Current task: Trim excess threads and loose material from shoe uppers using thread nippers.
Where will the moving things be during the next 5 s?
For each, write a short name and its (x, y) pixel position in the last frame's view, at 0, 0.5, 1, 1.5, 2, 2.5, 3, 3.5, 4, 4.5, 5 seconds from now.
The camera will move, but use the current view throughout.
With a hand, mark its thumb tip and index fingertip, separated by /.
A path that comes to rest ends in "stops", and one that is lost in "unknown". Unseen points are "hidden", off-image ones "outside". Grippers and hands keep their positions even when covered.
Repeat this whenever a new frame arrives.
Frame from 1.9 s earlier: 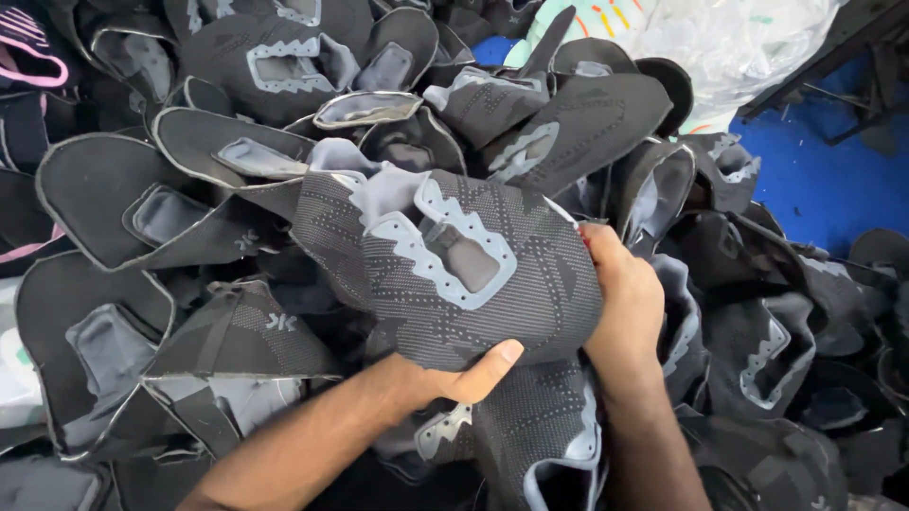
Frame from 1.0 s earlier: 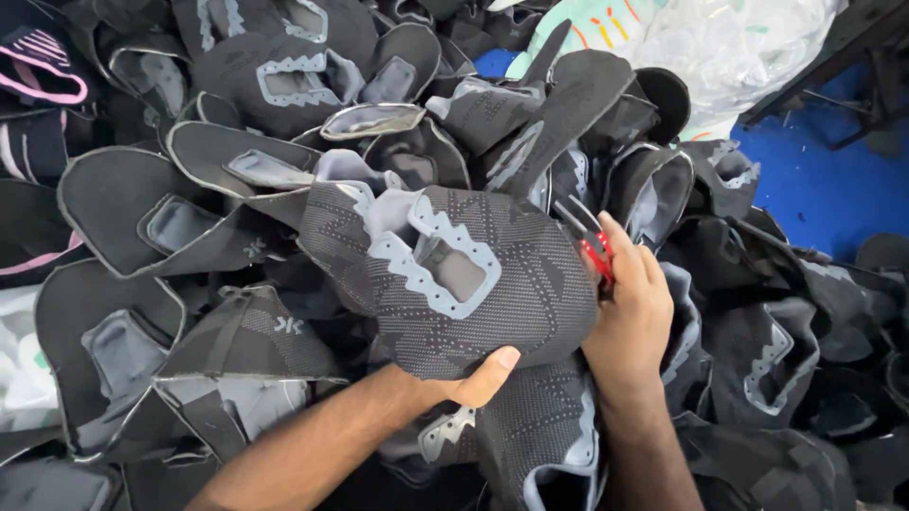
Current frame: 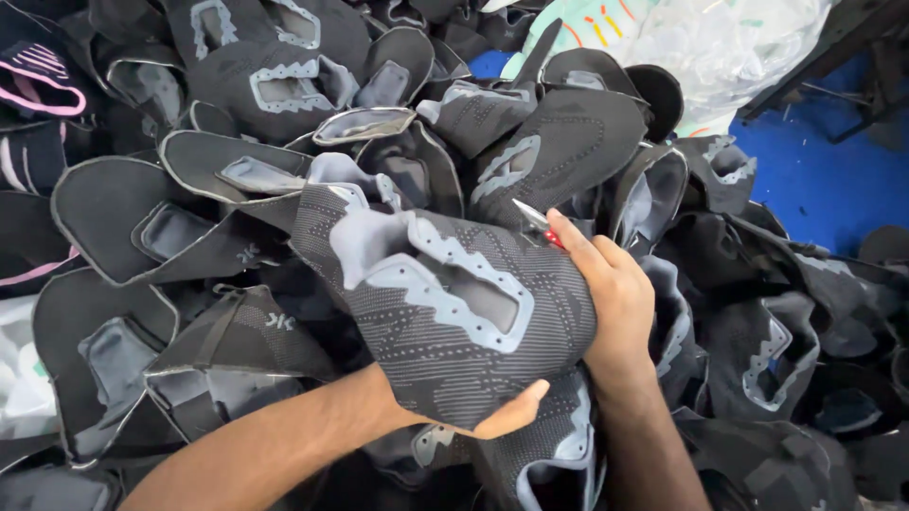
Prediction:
black and grey knit shoe upper: (466, 312) (485, 304) (500, 339) (520, 287) (508, 203) (492, 200) (499, 199) (507, 212) (495, 207) (441, 240) (469, 243)
red thread nippers: (548, 231) (576, 240) (612, 247) (677, 321) (673, 284) (587, 280) (591, 285) (624, 286) (571, 308) stops
left hand: (533, 381)/(547, 326) (556, 393)/(566, 335) (562, 419)/(569, 384) (540, 378)/(554, 316) (460, 258)/(475, 231) (457, 264)/(469, 237) (475, 290)/(495, 253) (460, 268)/(490, 256) (460, 281)/(481, 246) (508, 337)/(530, 307) (509, 332)/(504, 279)
right hand: (565, 275)/(556, 214) (580, 267)/(590, 225) (593, 264)/(605, 240) (615, 320)/(604, 273) (653, 276)/(656, 264) (572, 283)/(593, 279) (577, 287)/(597, 286) (617, 301)/(620, 304) (545, 314)/(580, 303) (549, 313)/(583, 310) (556, 320)/(579, 313)

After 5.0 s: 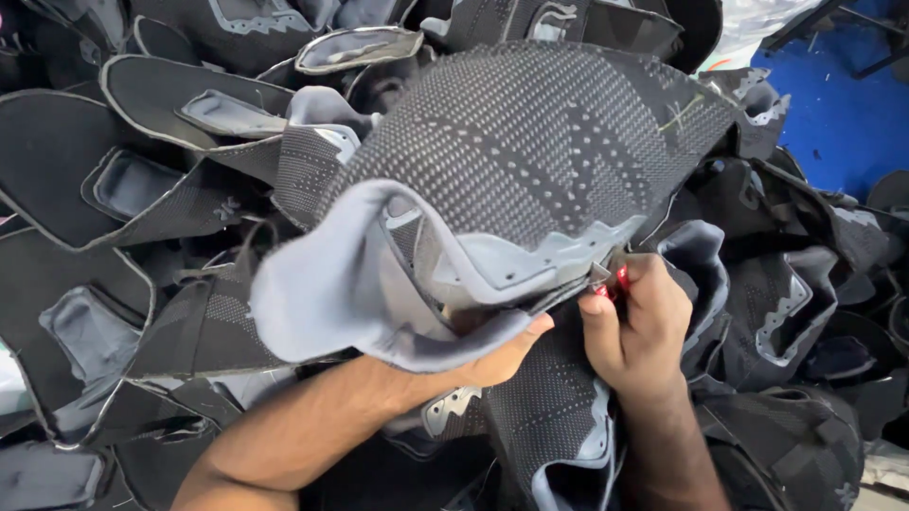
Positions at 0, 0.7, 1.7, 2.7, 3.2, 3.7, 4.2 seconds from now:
black and grey knit shoe upper: (490, 199) (477, 185) (631, 203) (572, 175) (582, 181) (594, 203) (583, 177)
red thread nippers: (608, 280) (735, 271) (774, 319) (688, 258) (680, 270) (682, 294) (697, 270)
left hand: (535, 309)/(532, 246) (528, 293)/(551, 272) (547, 317)/(567, 269) (521, 260)/(564, 228) (523, 259)/(569, 230) (549, 300)/(580, 276) (521, 255)/(562, 227)
right hand: (586, 290)/(609, 279) (725, 294)/(685, 283) (745, 299)/(757, 251) (666, 251)/(691, 252) (660, 265)/(694, 256) (663, 286)/(698, 281) (668, 266)/(694, 263)

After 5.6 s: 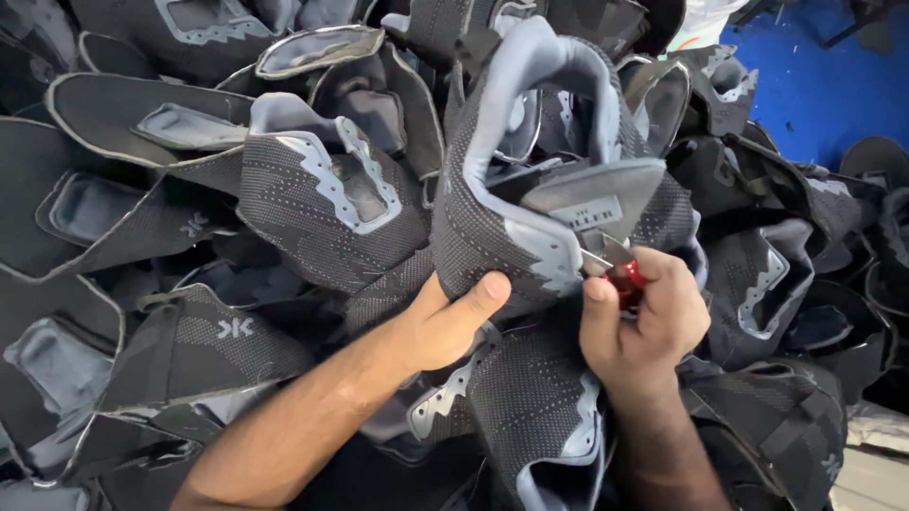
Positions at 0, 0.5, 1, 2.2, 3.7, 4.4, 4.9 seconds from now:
black and grey knit shoe upper: (551, 177) (548, 174) (558, 193) (529, 159) (534, 161) (731, 235) (544, 215)
red thread nippers: (619, 271) (685, 284) (630, 277) (661, 301) (775, 306) (672, 302) (678, 289)
left hand: (502, 278)/(540, 246) (498, 268)/(533, 232) (520, 299)/(552, 271) (452, 229)/(507, 195) (477, 251)/(514, 221) (490, 321)/(514, 276) (406, 251)/(478, 217)
right hand: (593, 271)/(626, 258) (702, 307)/(671, 292) (612, 272)/(631, 265) (604, 251)/(621, 249) (787, 274)/(762, 239) (732, 281)/(696, 283) (617, 280)/(604, 236)

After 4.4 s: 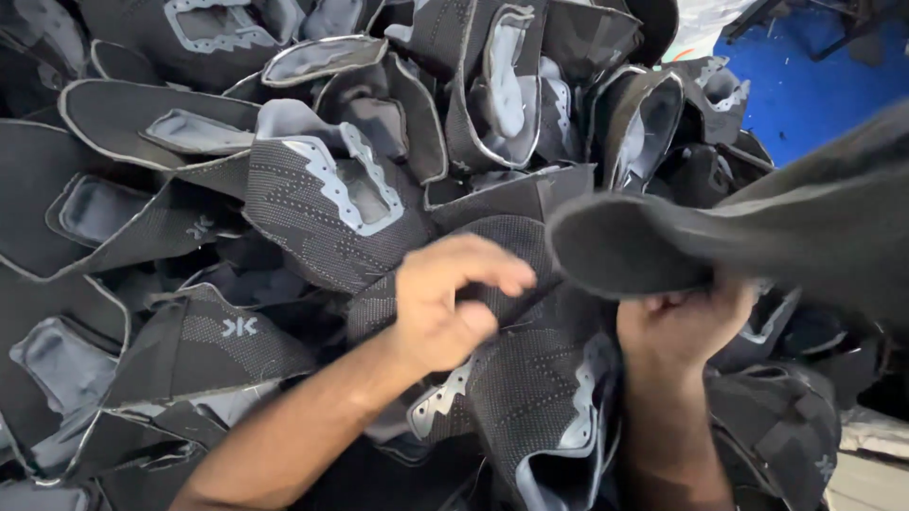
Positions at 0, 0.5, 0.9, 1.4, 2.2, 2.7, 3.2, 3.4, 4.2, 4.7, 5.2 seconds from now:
black and grey knit shoe upper: (724, 234) (543, 215) (529, 203) (487, 212) (526, 281) (532, 262) (502, 228) (460, 192) (430, 189) (443, 189) (463, 195)
red thread nippers: (668, 299) (673, 287) (677, 277) (587, 308) (601, 312) (610, 315) (650, 261) (603, 260) (548, 264) (566, 256) (553, 267)
left hand: (490, 314)/(514, 272) (409, 247)/(479, 215) (397, 236)/(473, 208) (358, 182)/(471, 162) (447, 255)/(479, 244) (406, 213)/(492, 210) (474, 251)/(493, 189) (464, 226)/(461, 189) (440, 212)/(437, 172) (444, 209)/(431, 164) (452, 215)/(454, 176)
right hand: (726, 280)/(690, 281) (614, 279)/(601, 236) (639, 233)/(648, 207) (538, 275)/(576, 295) (545, 281)/(593, 310) (567, 274)/(603, 309) (613, 244)/(635, 237) (598, 265)/(605, 260) (531, 268)/(556, 267) (541, 259)/(574, 253) (528, 283)/(564, 265)

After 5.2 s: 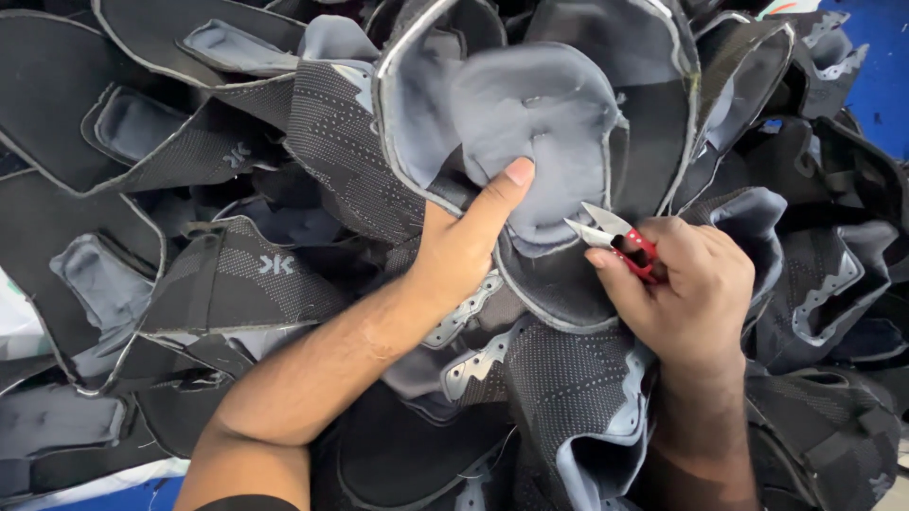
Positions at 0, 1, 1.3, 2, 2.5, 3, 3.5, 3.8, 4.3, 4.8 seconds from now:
black and grey knit shoe upper: (537, 149) (551, 153) (535, 147) (577, 154) (583, 165) (583, 165) (565, 164) (549, 184) (549, 192) (548, 206)
red thread nippers: (621, 243) (622, 241) (635, 243) (601, 267) (652, 253) (628, 253) (617, 241) (683, 275) (661, 238) (642, 268)
left hand: (522, 171)/(527, 125) (525, 179)/(537, 138) (513, 174)/(525, 132) (529, 208)/(541, 165) (546, 246)/(557, 162) (530, 211)/(559, 174) (382, 157)/(545, 130) (436, 175)/(561, 142) (507, 181)/(571, 150) (542, 247)/(568, 211)
right hand: (589, 257)/(635, 242) (588, 254)/(627, 250) (605, 254)/(641, 246) (565, 281)/(622, 277) (625, 256)/(683, 240) (586, 257)/(655, 256) (585, 246)/(631, 239) (612, 270)/(678, 255) (634, 244)/(672, 236) (609, 271)/(654, 269)

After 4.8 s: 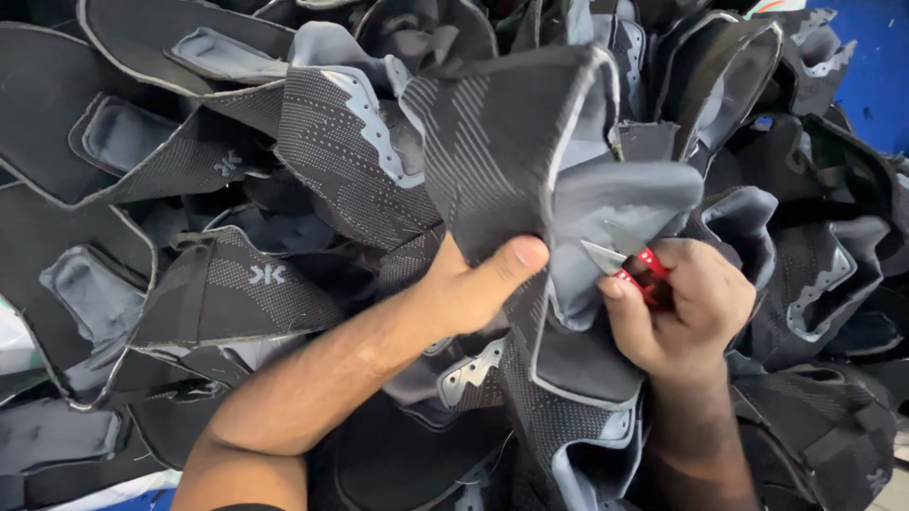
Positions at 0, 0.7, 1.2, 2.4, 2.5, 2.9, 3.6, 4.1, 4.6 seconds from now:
red thread nippers: (635, 267) (656, 253) (656, 268) (724, 256) (668, 250) (640, 253) (708, 313) (755, 316) (710, 292)
left hand: (535, 248)/(560, 211) (530, 242)/(561, 198) (569, 289)/(580, 260) (531, 224)/(557, 181) (506, 194)/(539, 148) (529, 226)/(552, 178) (544, 262)/(558, 241) (518, 250)/(539, 258) (522, 255)/(550, 272)
right hand: (602, 270)/(647, 268) (630, 254)/(660, 263) (625, 265)/(670, 262) (715, 272)/(700, 269) (641, 260)/(660, 260) (612, 260)/(648, 261) (644, 290)/(708, 240) (716, 272)/(714, 237) (650, 279)/(800, 180)

